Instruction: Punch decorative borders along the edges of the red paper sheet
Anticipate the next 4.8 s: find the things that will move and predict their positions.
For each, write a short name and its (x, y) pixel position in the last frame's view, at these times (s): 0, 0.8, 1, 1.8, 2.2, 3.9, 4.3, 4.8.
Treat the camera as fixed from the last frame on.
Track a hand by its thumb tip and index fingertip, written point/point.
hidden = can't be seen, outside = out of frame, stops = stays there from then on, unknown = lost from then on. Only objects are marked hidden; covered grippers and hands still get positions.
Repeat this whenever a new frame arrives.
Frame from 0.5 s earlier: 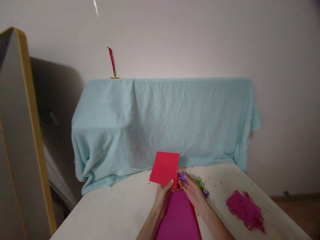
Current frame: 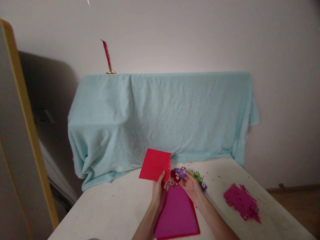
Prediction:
red paper sheet: (156, 165) (160, 166) (160, 166) (164, 167) (165, 167) (168, 167) stops
left hand: (166, 173)/(166, 174) (168, 176)/(172, 185) (167, 176)/(171, 185) (173, 178)/(176, 187) (173, 178)/(175, 184) (173, 179)/(174, 181) (173, 180)/(172, 178) (174, 180)/(174, 179)
right hand: (185, 171)/(182, 172) (183, 172)/(181, 171) (180, 173)/(179, 175) (180, 174)/(178, 177) (180, 175)/(178, 176) (176, 180)/(177, 177) stops

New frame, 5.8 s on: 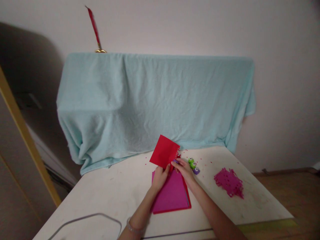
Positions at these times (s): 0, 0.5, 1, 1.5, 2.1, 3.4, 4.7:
left hand: (169, 165)/(171, 169) (168, 162)/(168, 166) (168, 164)/(169, 169) (168, 164)/(168, 167) (168, 165)/(169, 167) (168, 163)/(169, 161) (169, 163)/(170, 164)

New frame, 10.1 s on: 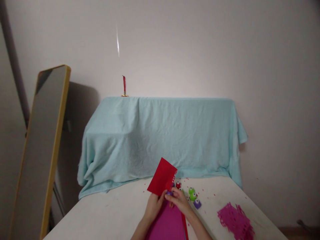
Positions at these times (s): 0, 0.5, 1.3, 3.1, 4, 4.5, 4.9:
red paper sheet: (162, 177) (162, 178) (162, 178) (172, 189) (159, 175) (159, 174) (160, 172)
left hand: (166, 191)/(167, 188) (165, 191)/(166, 187) (164, 191)/(165, 185) (162, 193)/(165, 198) stops

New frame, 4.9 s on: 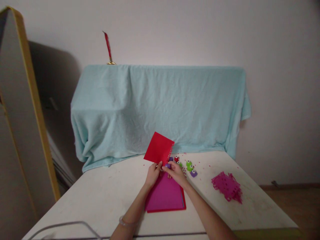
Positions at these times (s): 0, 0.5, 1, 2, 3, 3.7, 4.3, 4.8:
small purple craft punch: (168, 165) (169, 164) (169, 164) (170, 164) (169, 165) (172, 162) (181, 161) (185, 159)
right hand: (165, 168)/(166, 167) (166, 165)/(168, 164) (166, 166)/(167, 165) (167, 165)/(167, 162) (166, 166)/(167, 166) (176, 158)/(170, 163) (184, 155)/(178, 162) (182, 156)/(182, 161)

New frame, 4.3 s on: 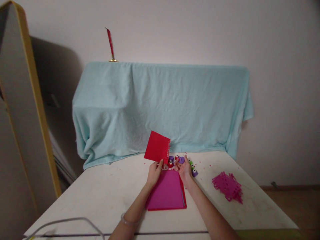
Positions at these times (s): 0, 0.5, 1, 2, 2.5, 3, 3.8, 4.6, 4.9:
small purple craft punch: (182, 160) (186, 158) (188, 157) (190, 158) (189, 156) (189, 156) (182, 155) stops
right hand: (185, 155)/(179, 161) (183, 155)/(183, 160) (192, 153)/(187, 159) (193, 154)/(190, 160) (193, 153)/(188, 156) (193, 153)/(188, 156) (183, 154)/(183, 156) stops

